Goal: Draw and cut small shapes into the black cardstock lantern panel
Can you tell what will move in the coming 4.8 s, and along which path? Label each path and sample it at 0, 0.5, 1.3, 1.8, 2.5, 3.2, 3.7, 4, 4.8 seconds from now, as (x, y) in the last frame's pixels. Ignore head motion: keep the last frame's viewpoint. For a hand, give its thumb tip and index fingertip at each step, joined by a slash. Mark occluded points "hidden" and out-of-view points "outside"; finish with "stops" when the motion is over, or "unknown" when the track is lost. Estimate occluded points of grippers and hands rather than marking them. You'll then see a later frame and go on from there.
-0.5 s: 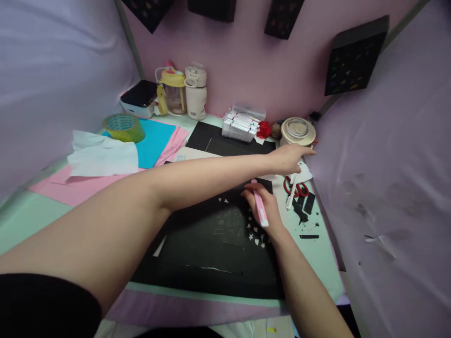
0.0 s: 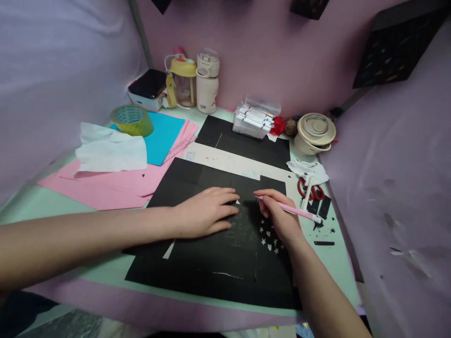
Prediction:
pink pen-style craft knife: (289, 208) (272, 200) (274, 203) (270, 200) (270, 200) (270, 200) (277, 195) (280, 194) (276, 200)
left hand: (231, 221)/(240, 211) (225, 238)/(238, 214) (227, 229)/(238, 213) (226, 231)/(237, 213) (226, 231)/(238, 213) (225, 232)/(237, 214) (228, 233)/(242, 213) (225, 233)/(228, 236) (222, 245)/(214, 234)
right hand: (262, 197)/(255, 195) (251, 196)/(250, 201) (252, 200)/(249, 200) (250, 200)/(248, 198) (250, 199)/(248, 200) (250, 199)/(248, 201) (258, 190)/(257, 193) (262, 188)/(260, 186) (266, 186)/(262, 183)

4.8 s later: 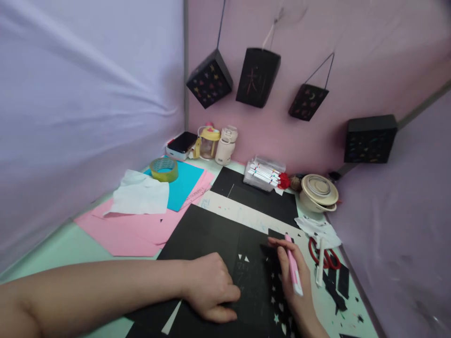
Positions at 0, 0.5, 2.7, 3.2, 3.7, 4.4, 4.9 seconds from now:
pink pen-style craft knife: (292, 266) (291, 264) hidden (296, 255) (304, 281) (297, 278) (299, 275)
left hand: (231, 321)/(224, 301) outside/(263, 329) unknown

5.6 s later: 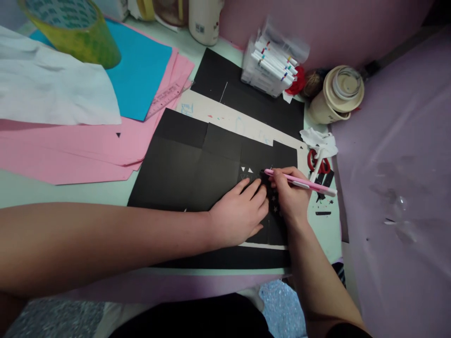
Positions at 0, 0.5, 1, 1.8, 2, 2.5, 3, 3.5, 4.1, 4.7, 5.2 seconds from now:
pink pen-style craft knife: (299, 182) (308, 180) (300, 171) (298, 173) (297, 175) (295, 184) (296, 184) (297, 186) (298, 188) (298, 183) (296, 183)
right hand: (275, 170)/(274, 175) (281, 169)/(280, 167) (276, 167)/(275, 167) (273, 170)/(271, 168) (273, 171)/(271, 168) (270, 176)/(267, 175) (270, 176)/(269, 175) (271, 177)/(271, 178) (272, 177)/(274, 181) (272, 175)/(271, 174) (270, 175)/(269, 174)

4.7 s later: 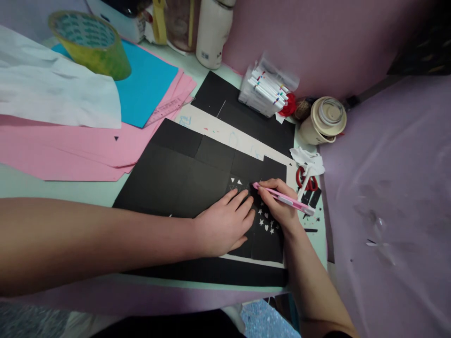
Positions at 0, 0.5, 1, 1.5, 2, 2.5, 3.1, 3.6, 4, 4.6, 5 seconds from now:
pink pen-style craft knife: (283, 198) (281, 198) (282, 203) (284, 203) (296, 197) (285, 188) (284, 194) stops
right hand: (260, 188)/(259, 187) (258, 189)/(257, 187) (258, 191)/(258, 192) (259, 191)/(262, 195) (271, 184)/(273, 184) (261, 186)/(262, 186) (261, 192)/(265, 191) (260, 190)/(264, 190) (261, 189)/(266, 190) (264, 186)/(270, 190) (261, 189)/(265, 190)

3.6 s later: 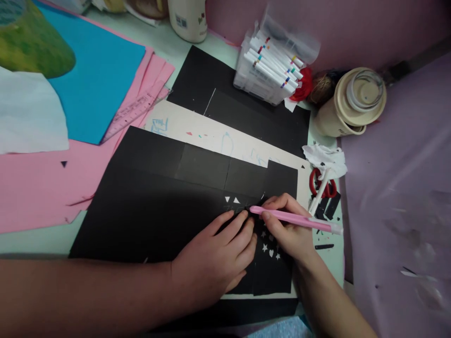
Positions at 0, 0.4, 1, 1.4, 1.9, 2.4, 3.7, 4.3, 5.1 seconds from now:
pink pen-style craft knife: (296, 220) (298, 218) (301, 217) (298, 220) (297, 219) (298, 219) (332, 224) (292, 235) (288, 235)
right hand: (263, 211)/(267, 213) (264, 210)/(270, 214) (268, 208)/(276, 213) (264, 212)/(269, 214) (263, 211)/(267, 213) (263, 212)/(268, 214) (292, 204)/(292, 209) (268, 211)/(269, 217) (266, 210)/(265, 216)

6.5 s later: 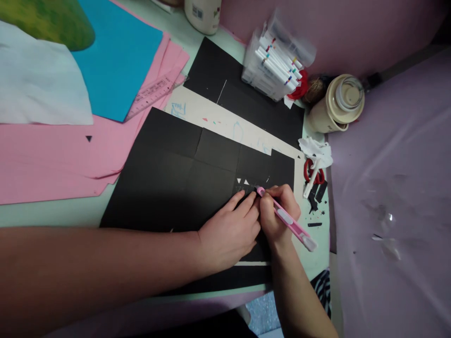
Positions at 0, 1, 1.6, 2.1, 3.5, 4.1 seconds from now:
pink pen-style craft knife: (286, 218) (287, 213) (283, 215) (285, 217) (286, 213) (304, 174)
right hand: (267, 195)/(269, 201) (269, 191)/(268, 197) (265, 191)/(266, 196) (265, 193)/(269, 199) (267, 191)/(268, 196) (280, 174)/(280, 172)

